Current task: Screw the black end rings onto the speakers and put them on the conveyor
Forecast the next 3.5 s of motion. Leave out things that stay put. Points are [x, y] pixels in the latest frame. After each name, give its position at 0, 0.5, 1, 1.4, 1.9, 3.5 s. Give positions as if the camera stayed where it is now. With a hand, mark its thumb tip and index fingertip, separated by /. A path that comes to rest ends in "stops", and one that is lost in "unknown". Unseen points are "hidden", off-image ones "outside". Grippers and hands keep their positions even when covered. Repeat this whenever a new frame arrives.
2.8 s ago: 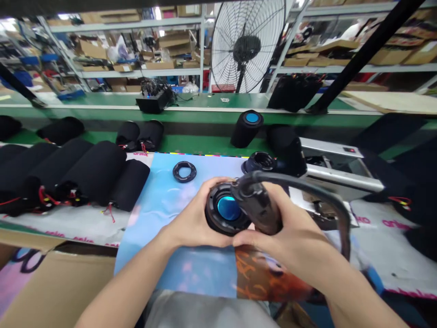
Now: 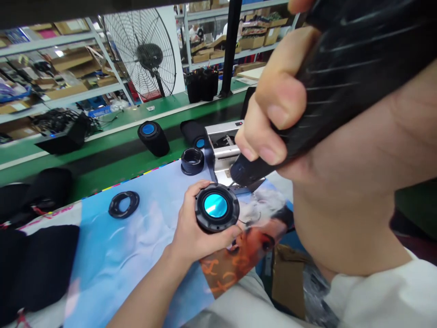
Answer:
black corded electric screwdriver: hidden hidden hidden [329, 78] [275, 116] [320, 78]

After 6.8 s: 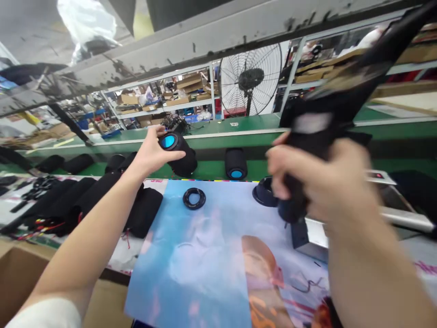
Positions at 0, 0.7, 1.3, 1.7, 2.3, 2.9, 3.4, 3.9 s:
black corded electric screwdriver: [307, 155] [212, 193] [274, 213] [259, 212] [256, 252] [284, 254] [271, 244] outside
black cylindrical speaker: [178, 152] [144, 266] [217, 260] [214, 266] [209, 264] [209, 263] [208, 263] [241, 266]
black end ring: [194, 198] [214, 213] [243, 225] [244, 216] [229, 253] [237, 254] [236, 254] [233, 254]
black end ring: [194, 200] [213, 216] [244, 223] stops
left hand: [182, 156]/[166, 130] [192, 297]/[182, 213] [222, 286]/[209, 216] [241, 292]/[225, 223] [254, 308]/[244, 222] [260, 318]/[235, 219] [260, 313]/[234, 224] [258, 295]/[232, 225]
right hand: [238, 160]/[254, 158] [213, 205]/[219, 198] [261, 236]/[268, 211] [249, 229]/[260, 203] [245, 274]/[237, 226] [241, 275]/[249, 227] [246, 280]/[247, 231] [369, 253]/[372, 222]

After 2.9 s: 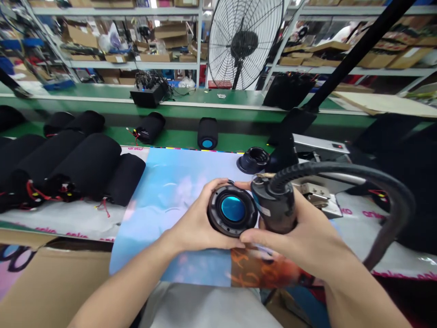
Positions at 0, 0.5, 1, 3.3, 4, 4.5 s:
black corded electric screwdriver: [274, 204] [263, 198] [434, 191] outside outside outside
black cylindrical speaker: [232, 210] [231, 210] [229, 210] [297, 216] stops
black end ring: [232, 210] [231, 210] [228, 209] [298, 214] stops
left hand: [253, 253]/[229, 180] [252, 250]/[230, 184] [251, 238]/[227, 185] [327, 246]/[290, 189] [323, 241]/[290, 187] [327, 244]/[289, 188]
right hand: [236, 225]/[241, 187] [241, 228]/[239, 191] [376, 187]/[356, 171] unknown

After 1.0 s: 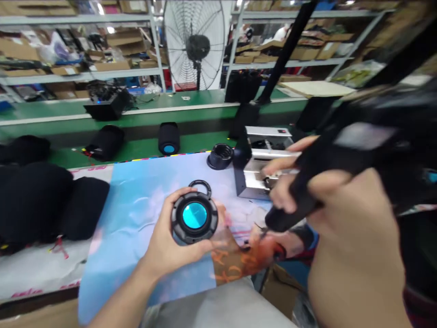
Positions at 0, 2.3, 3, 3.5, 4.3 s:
black corded electric screwdriver: [328, 169] [399, 82] [354, 128] [363, 126] hidden
black cylindrical speaker: [194, 218] [256, 206] [255, 202] stops
black end ring: [194, 217] [256, 204] [255, 201] stops
left hand: [216, 241]/[190, 192] [282, 229]/[248, 182] [278, 225]/[248, 180] stops

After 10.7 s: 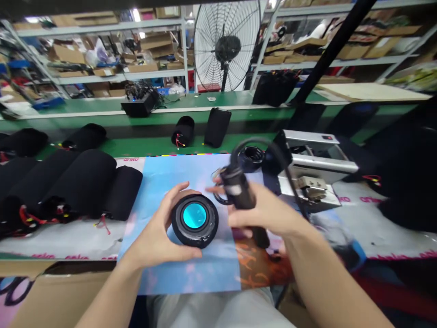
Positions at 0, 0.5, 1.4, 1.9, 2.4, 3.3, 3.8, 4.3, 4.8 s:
black corded electric screwdriver: [242, 199] [264, 185] [230, 174] [248, 136] [242, 182] [233, 196] [231, 194] [238, 190] [243, 205]
black cylindrical speaker: [195, 220] [190, 225] [184, 227] [191, 226] [212, 217] [213, 214] [212, 214] [215, 215] [214, 220]
black end ring: hidden hidden [257, 150] [248, 158] [219, 201] [212, 214] [212, 214] [212, 215] [212, 221]
left hand: [201, 260]/[184, 183] [200, 259]/[203, 197] [196, 260]/[180, 181] [202, 260]/[190, 198] [220, 259]/[215, 192] [229, 259]/[218, 182] [225, 265]/[217, 185] [233, 263]/[209, 183] [238, 262]/[211, 192]
right hand: [220, 220]/[214, 181] [245, 195]/[252, 180] [223, 186]/[230, 173] [239, 149]/[248, 148] [236, 216]/[221, 185] [229, 230]/[210, 193] [225, 232]/[210, 196] [220, 236]/[211, 192] [223, 237]/[218, 193]

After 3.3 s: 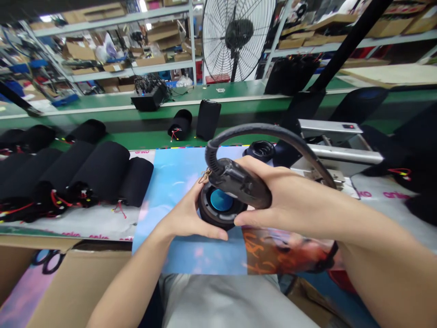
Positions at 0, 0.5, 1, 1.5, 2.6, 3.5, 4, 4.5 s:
black corded electric screwdriver: [242, 184] [240, 182] [248, 179] [253, 194] outside hidden hidden hidden
black cylindrical speaker: [221, 203] [221, 203] [221, 204] [221, 208] [310, 198] stops
black end ring: [221, 201] [221, 201] [220, 202] [221, 207] [317, 197] [313, 198] stops
left hand: [237, 243]/[227, 172] [234, 248]/[226, 175] [241, 247]/[218, 172] [246, 246]/[220, 181] [343, 228]/[302, 174] [339, 229]/[300, 176] stops
right hand: [237, 217]/[219, 182] [234, 218]/[219, 185] [229, 221]/[220, 182] [231, 223]/[227, 183] outside/[431, 133] unknown

